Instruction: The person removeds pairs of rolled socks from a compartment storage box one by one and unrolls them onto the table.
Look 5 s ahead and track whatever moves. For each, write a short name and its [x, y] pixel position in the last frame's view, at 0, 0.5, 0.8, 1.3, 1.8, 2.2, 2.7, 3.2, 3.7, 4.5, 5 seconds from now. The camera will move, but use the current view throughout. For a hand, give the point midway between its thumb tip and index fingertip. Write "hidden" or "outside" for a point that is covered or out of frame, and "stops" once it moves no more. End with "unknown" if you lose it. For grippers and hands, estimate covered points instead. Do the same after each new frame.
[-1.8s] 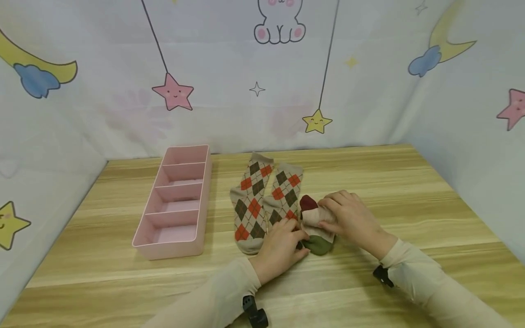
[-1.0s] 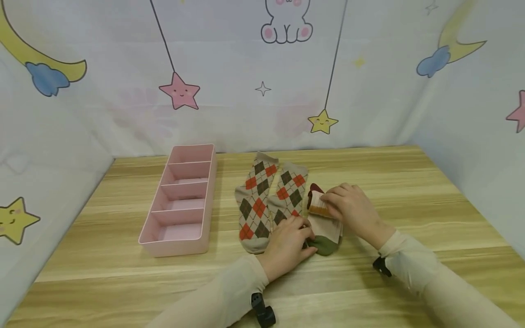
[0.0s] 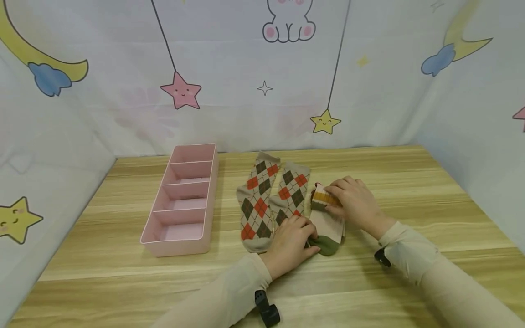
right hand: [321, 197] [320, 194] [320, 194] [322, 194] [324, 187] [326, 184] [329, 178] [331, 177] [329, 179] [324, 184] [326, 179]

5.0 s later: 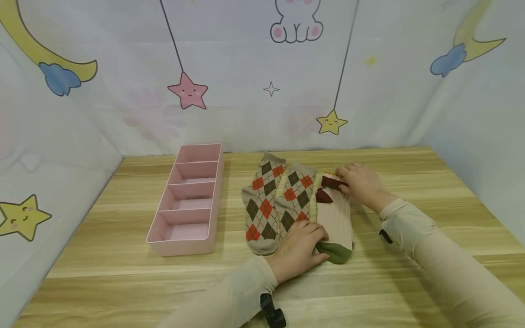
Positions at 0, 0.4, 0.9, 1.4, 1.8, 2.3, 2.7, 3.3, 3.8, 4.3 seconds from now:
right hand: [332, 181] [335, 177] [337, 173] [339, 172] [337, 171] [337, 174] [337, 171] [338, 173] [341, 166] [344, 162]

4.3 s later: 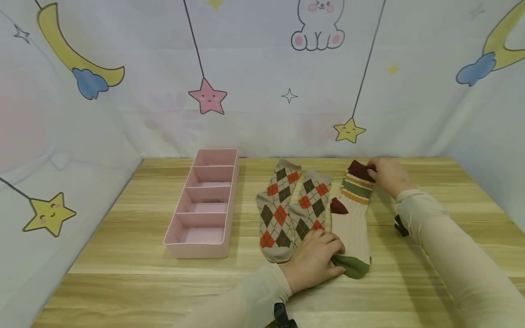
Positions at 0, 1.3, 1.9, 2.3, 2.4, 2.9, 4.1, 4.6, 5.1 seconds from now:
cream striped sock with green toe: [351, 220] [352, 219] [352, 218] [352, 218] [352, 218] [352, 217] [383, 216] [393, 218] [392, 223]
left hand: [338, 259] [336, 259] [335, 256] [335, 254] [335, 254] [336, 251] [373, 256] [383, 261] [385, 268]
right hand: [361, 170] [368, 168] [361, 172] [359, 170] [359, 170] [359, 164] [388, 157] [398, 162] [395, 168]

